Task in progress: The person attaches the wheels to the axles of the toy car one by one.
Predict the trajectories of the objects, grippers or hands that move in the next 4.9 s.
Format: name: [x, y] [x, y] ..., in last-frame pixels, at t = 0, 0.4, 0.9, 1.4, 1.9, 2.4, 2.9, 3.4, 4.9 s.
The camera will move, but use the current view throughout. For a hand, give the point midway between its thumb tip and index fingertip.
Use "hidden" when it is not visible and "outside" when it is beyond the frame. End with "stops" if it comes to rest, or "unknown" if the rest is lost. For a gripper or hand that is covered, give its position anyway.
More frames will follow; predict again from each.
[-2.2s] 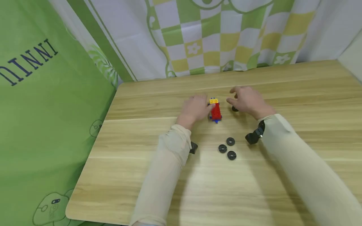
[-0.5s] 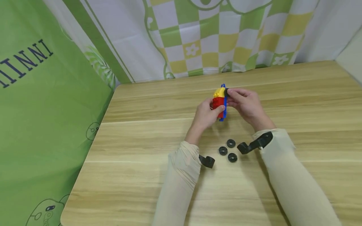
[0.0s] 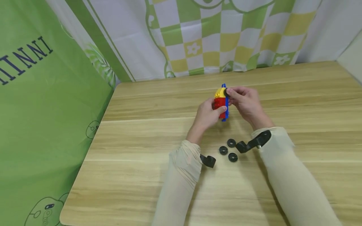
red and blue toy car: [221, 104] [211, 98] [213, 97] [212, 98] [213, 98] [215, 97] [215, 96] [210, 96] [216, 101]
black toy wheel: [227, 93] [216, 86] [217, 85] [217, 86] [217, 86] [219, 86] [218, 85] [215, 84] [226, 112]
black toy wheel: [231, 143] [231, 143] [231, 143] [221, 118] [220, 106] [221, 107] [222, 106] [218, 104] [201, 101]
black toy wheel: [223, 150] [223, 150] [223, 150] [223, 150] [223, 150] [223, 150] [223, 150] [224, 151] [239, 105]
yellow toy block: [220, 93] [208, 88] [209, 87] [209, 88] [210, 88] [211, 88] [212, 87] [207, 86] [229, 105]
left hand: [224, 103] [214, 100] [215, 98] [216, 99] [217, 98] [217, 97] [217, 96] [213, 95] [217, 96]

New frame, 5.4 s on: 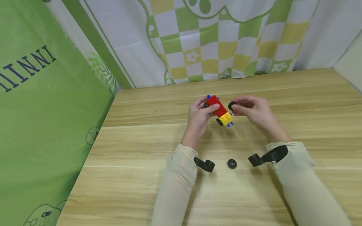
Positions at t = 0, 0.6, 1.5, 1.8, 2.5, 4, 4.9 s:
red and blue toy car: [218, 109] [217, 107] [218, 106] [219, 106] [220, 108] [211, 102] [212, 103]
black toy wheel: [206, 105] [203, 104] [205, 103] hidden hidden [213, 92] [214, 93]
black toy wheel: [232, 106] [231, 107] [233, 108] [234, 110] [233, 115] [219, 113] [219, 113]
yellow toy block: [226, 119] [225, 114] [227, 115] [226, 116] [226, 119] [212, 113] [213, 114]
left hand: [217, 101] [214, 99] [216, 98] [216, 98] [219, 100] [210, 96] [211, 96]
right hand: [234, 104] [233, 105] [233, 106] [234, 109] [233, 115] [230, 160] [230, 166]

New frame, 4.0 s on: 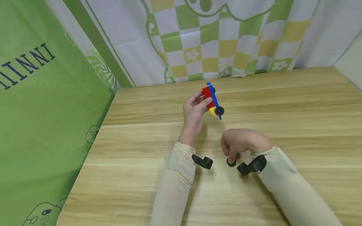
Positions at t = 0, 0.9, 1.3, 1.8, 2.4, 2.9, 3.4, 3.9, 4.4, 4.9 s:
red and blue toy car: [212, 100] [212, 101] [213, 100] [224, 108] [225, 109] [227, 110] [225, 108] [225, 107] [223, 108] [221, 109]
black toy wheel: [219, 111] [220, 112] [220, 112] [230, 120] [231, 121] [233, 123] [231, 120] [234, 119] [229, 121] [228, 121]
black toy wheel: [231, 162] [232, 163] [222, 122] [232, 99] [230, 100] [232, 100] [229, 98] [226, 100] stops
yellow toy block: [213, 112] [213, 112] [213, 112] [224, 120] [225, 121] [226, 122] [225, 119] [280, 184] stops
left hand: [211, 95] [212, 95] [213, 95] [225, 102] [225, 104] [227, 105] [225, 103] [226, 106] [224, 105] [222, 106]
right hand: [230, 159] [230, 164] [222, 122] [232, 97] [230, 97] [232, 99] [233, 96] [228, 99] [231, 96] [243, 113]

